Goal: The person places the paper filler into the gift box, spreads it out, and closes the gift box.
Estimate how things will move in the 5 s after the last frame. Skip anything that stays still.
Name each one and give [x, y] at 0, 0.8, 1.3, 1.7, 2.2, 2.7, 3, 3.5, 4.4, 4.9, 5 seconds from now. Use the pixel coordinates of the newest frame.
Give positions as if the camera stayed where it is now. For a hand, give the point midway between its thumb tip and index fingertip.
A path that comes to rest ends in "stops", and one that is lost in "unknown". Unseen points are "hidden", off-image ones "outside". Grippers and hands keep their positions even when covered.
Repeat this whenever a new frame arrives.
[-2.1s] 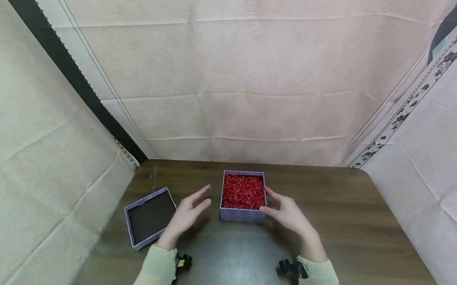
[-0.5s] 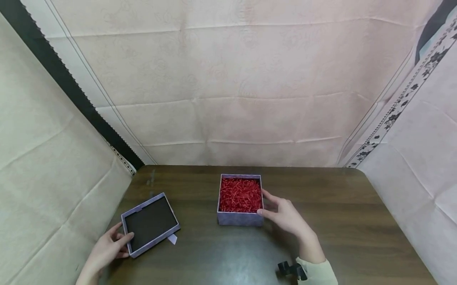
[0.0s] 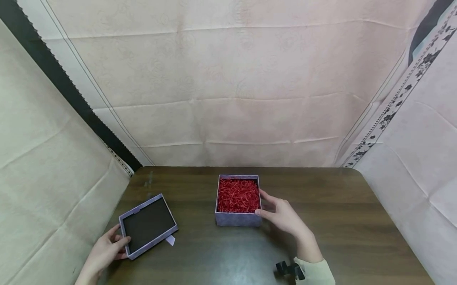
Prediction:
purple gift box lid with ribbon bow: [149, 226] [157, 220] [176, 206] [193, 199] [221, 198] [236, 205] [238, 207] [238, 208] [243, 198] [243, 188] [243, 187]
left hand: [123, 230] [132, 225] [152, 209] [169, 200] [195, 197] [210, 201] [213, 202] [212, 196] stops

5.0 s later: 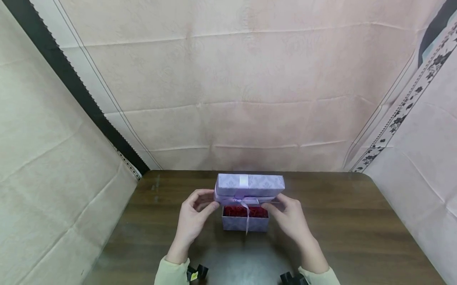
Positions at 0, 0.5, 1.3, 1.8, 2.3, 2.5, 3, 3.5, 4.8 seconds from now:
left hand: [215, 198] [216, 199] [218, 199] [221, 199] [222, 200] [222, 200] [222, 200] [225, 203] [225, 205]

